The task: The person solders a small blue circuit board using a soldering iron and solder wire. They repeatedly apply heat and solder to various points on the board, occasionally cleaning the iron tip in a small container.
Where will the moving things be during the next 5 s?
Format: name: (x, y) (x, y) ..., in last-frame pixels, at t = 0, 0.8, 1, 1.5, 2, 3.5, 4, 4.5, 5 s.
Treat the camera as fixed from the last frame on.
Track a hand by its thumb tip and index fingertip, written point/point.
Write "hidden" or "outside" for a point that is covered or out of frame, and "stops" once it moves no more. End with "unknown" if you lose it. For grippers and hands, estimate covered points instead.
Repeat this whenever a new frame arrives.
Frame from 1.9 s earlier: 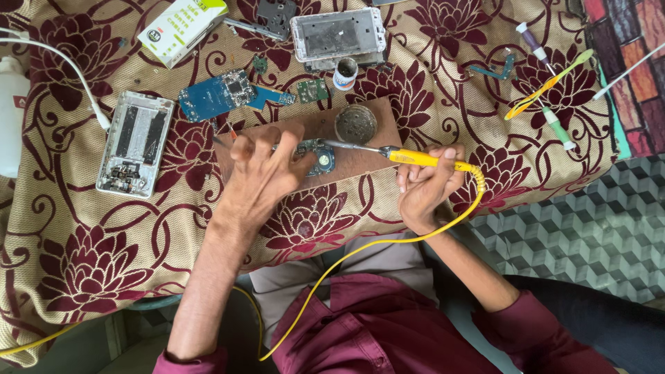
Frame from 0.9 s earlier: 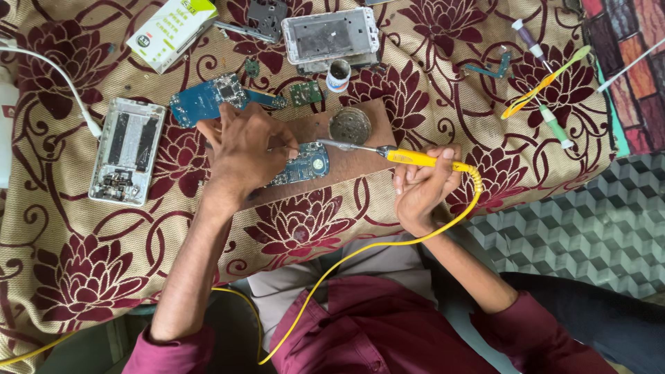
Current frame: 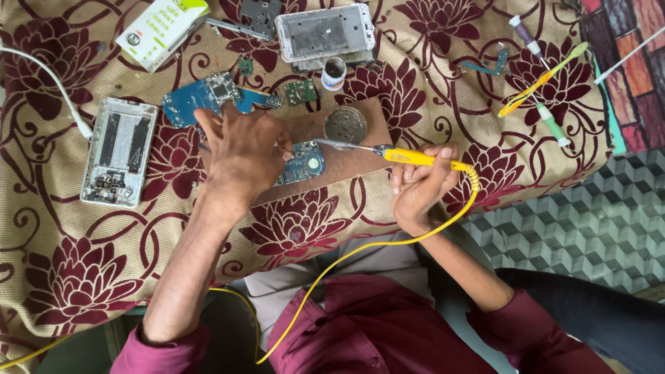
left hand: (283, 152)/(288, 152) (276, 155)/(281, 148) (277, 147)/(280, 143) (282, 151)/(286, 149) (280, 154)/(289, 156) (295, 185)/(277, 164) (292, 183)/(279, 159) (285, 186)/(282, 158) (285, 186)/(277, 152)

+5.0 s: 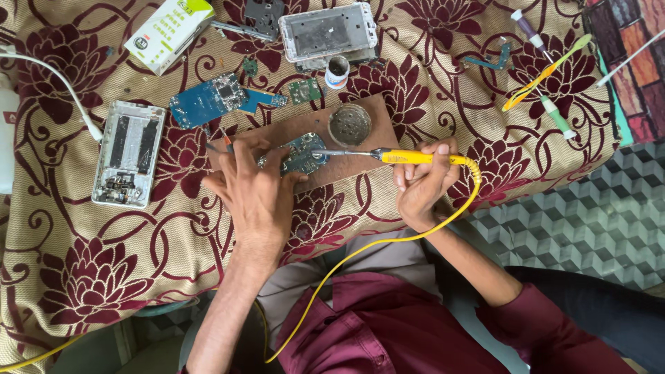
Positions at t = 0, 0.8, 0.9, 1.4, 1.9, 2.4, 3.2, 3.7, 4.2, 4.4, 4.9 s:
left hand: (290, 181)/(280, 147) (292, 182)/(284, 149) (289, 182)/(279, 149) (285, 183)/(279, 145) (287, 180)/(291, 148) (281, 173)/(295, 147) (282, 166)/(284, 157) (285, 170)/(291, 156) (288, 172)/(292, 159) (283, 171)/(290, 156) (288, 173)/(286, 143)

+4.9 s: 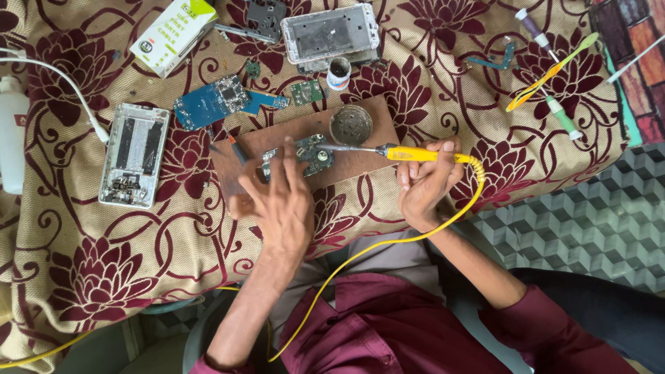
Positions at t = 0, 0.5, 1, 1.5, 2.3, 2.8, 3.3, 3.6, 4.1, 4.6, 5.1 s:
left hand: (290, 174)/(288, 145) (287, 166)/(288, 155) (291, 164)/(290, 155) (280, 173)/(292, 156) (279, 176)/(288, 163) (285, 191)/(293, 155) (286, 190)/(293, 152) (287, 190)/(292, 154) (287, 183)/(294, 157) (292, 184)/(297, 153) (291, 164)/(293, 150)
right hand: (452, 147)/(434, 152) (454, 147)/(434, 151) (453, 146)/(432, 150) (451, 146)/(431, 151) (449, 145)/(432, 153) (450, 145)/(431, 151) (451, 146)/(433, 151) (451, 144)/(433, 151) (441, 145)/(426, 153) (436, 143)/(424, 152) (446, 144)/(432, 152)

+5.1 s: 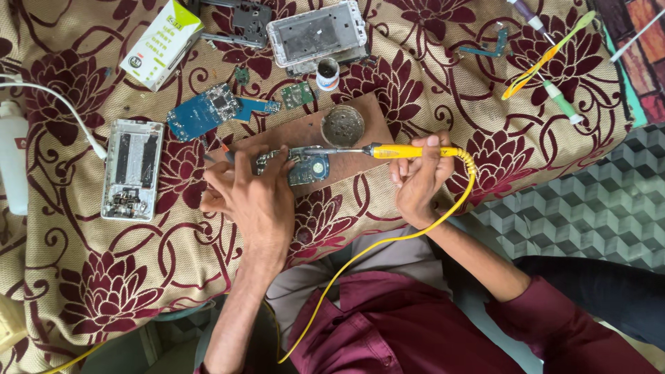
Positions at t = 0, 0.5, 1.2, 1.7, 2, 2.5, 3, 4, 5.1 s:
yellow soldering iron: (387, 152) (388, 150) (388, 149) (389, 147) (390, 147) (388, 150) (387, 149) (379, 158) (369, 164)
black and orange screwdriver: (231, 157) (231, 157) (231, 157) (231, 157) (231, 157) (231, 157) (231, 157) (231, 157) (232, 184)
left hand: (281, 168)/(282, 154) (290, 168)/(284, 158) (283, 168)/(285, 161) (279, 172)/(283, 143) (274, 176)/(283, 151) (273, 164)/(276, 145) (277, 165)/(285, 157) (254, 215)/(262, 184) (240, 177)/(236, 172)
right hand: (436, 140)/(422, 149) (438, 140)/(422, 149) (437, 138)/(424, 146) (440, 136)/(424, 143) (440, 137)/(423, 143) (438, 138)/(422, 144) (437, 134)/(422, 143) (424, 145)/(414, 154) (409, 157)/(399, 162)

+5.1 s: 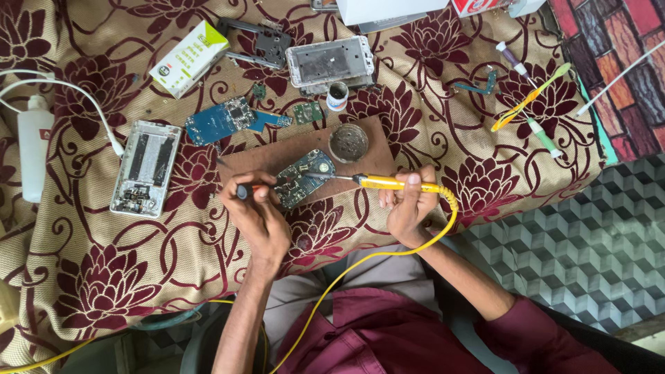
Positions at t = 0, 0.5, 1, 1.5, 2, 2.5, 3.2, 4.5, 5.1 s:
yellow soldering iron: (375, 183) (428, 152) (412, 159) (414, 158) (410, 163) (415, 171) (376, 166) (395, 172) (392, 171)
left hand: (257, 186)/(253, 181) (249, 184)/(229, 157) (256, 199)/(235, 163) (255, 199)/(240, 169) (253, 195)/(237, 168) (252, 193)/(236, 163) (262, 198)/(223, 159) (248, 190)/(209, 161) (254, 197)/(207, 163)
right hand: (413, 178)/(403, 183) (482, 154)/(464, 157) (449, 159)/(443, 166) (447, 159)/(441, 165) (438, 167)/(434, 170) (455, 175)/(446, 177) (412, 162)/(395, 163) (441, 165)/(419, 167) (439, 164)/(417, 167)

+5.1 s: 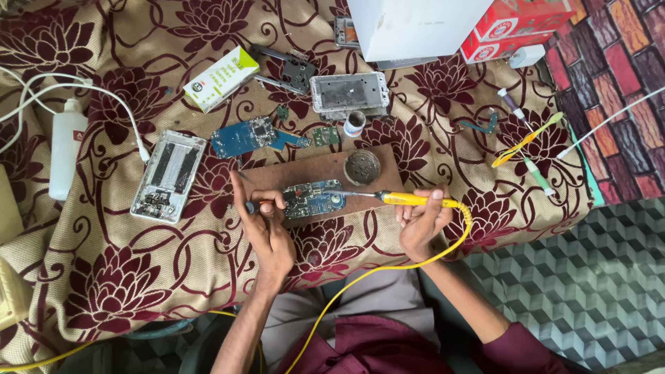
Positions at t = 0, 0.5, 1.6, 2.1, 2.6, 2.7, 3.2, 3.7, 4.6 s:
yellow soldering iron: (396, 198) (395, 199) (398, 202) (395, 204) (390, 206) (388, 206) (384, 209) (391, 198) (385, 199)
left hand: (268, 213)/(230, 176) (272, 212)/(233, 175) (269, 208)/(230, 176) (266, 206)/(232, 174) (266, 203)/(232, 172) (266, 202)/(234, 172) (269, 207)/(233, 173) (266, 203)/(233, 172) (263, 198)/(233, 170)
right hand: (440, 195)/(419, 197) (437, 195)/(417, 196) (442, 200)/(422, 200) (440, 199)/(421, 202) (431, 202)/(416, 205) (429, 203)/(413, 206) (421, 213)/(412, 213) (435, 198)/(416, 198) (427, 196)/(409, 197)

